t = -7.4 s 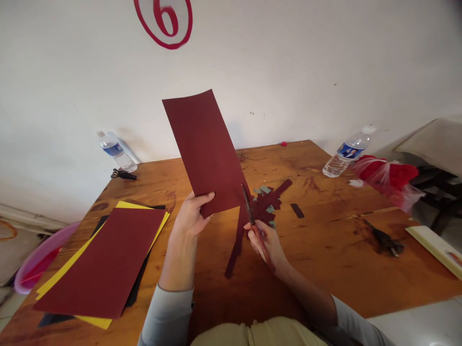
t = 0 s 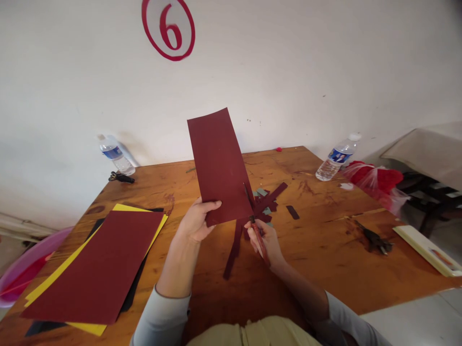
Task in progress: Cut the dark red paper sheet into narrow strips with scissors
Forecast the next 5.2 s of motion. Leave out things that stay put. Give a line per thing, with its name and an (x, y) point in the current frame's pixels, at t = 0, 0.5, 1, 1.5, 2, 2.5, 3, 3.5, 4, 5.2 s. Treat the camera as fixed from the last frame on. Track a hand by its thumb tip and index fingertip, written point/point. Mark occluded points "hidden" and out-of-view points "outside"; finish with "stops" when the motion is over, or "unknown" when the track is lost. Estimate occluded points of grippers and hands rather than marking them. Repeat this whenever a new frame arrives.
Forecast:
dark red paper sheet: (219, 166) (220, 169) (224, 170) (224, 171) (225, 171) (225, 174) (226, 180) (225, 181) (223, 181) (226, 187)
left hand: (225, 203)/(224, 187) (227, 204)/(225, 190) (231, 207)/(229, 196) (231, 207)/(229, 195) (230, 207)/(229, 192) (231, 209)/(230, 195) (233, 216)/(232, 206) (232, 217)/(231, 207) (231, 218)/(230, 207) (234, 224)/(231, 208)

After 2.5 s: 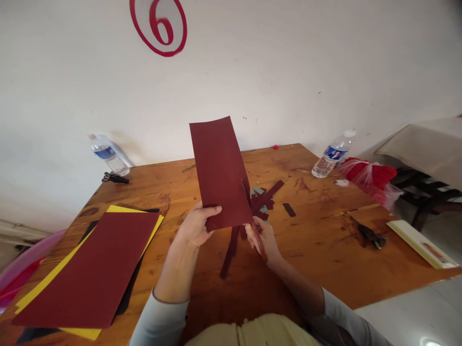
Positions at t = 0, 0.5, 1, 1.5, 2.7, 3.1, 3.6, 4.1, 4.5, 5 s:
dark red paper sheet: (220, 173) (221, 179) (220, 180) (218, 180) (221, 186) (221, 187) (222, 188) (221, 188) (225, 191) (225, 192)
left hand: (227, 209)/(226, 194) (229, 216)/(228, 205) (228, 217)/(226, 206) (227, 217)/(226, 206) (230, 224)/(227, 207) (229, 224)/(225, 211) (229, 225)/(225, 215) (228, 225)/(227, 215) (231, 227)/(231, 218) (232, 228)/(230, 219)
right hand: (243, 223)/(249, 232) (245, 226)/(250, 233) (244, 226)/(249, 233) (245, 227)/(250, 233) (243, 226)/(244, 228) (242, 224)/(245, 229) (242, 223)/(244, 231) (241, 224)/(243, 231) (241, 221)/(242, 226) (240, 225)/(240, 225)

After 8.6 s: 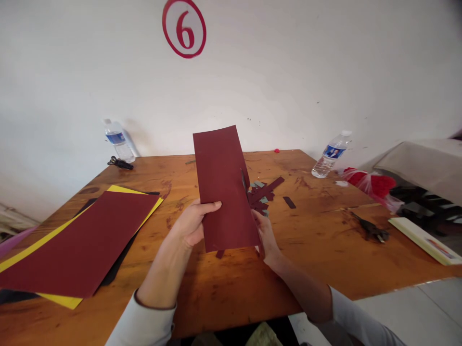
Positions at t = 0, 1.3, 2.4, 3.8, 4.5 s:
dark red paper sheet: (224, 188) (228, 190) (229, 191) (228, 191) (234, 198)
left hand: (225, 205)/(227, 196) (230, 207)/(231, 199) (231, 208)/(233, 201) (230, 208)/(232, 200) (236, 215)/(237, 208)

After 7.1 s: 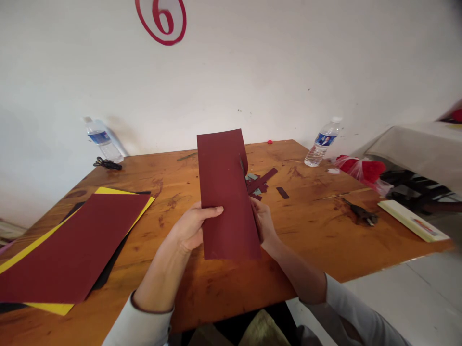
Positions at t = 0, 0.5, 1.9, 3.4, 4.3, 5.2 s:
dark red paper sheet: (226, 194) (225, 195) (226, 210) (231, 215) (235, 216) (234, 218)
left hand: (227, 210)/(231, 203) (228, 210)/(231, 203) (231, 219)/(232, 212) (236, 224)/(235, 218) (239, 226)/(238, 220) (240, 228)/(238, 222)

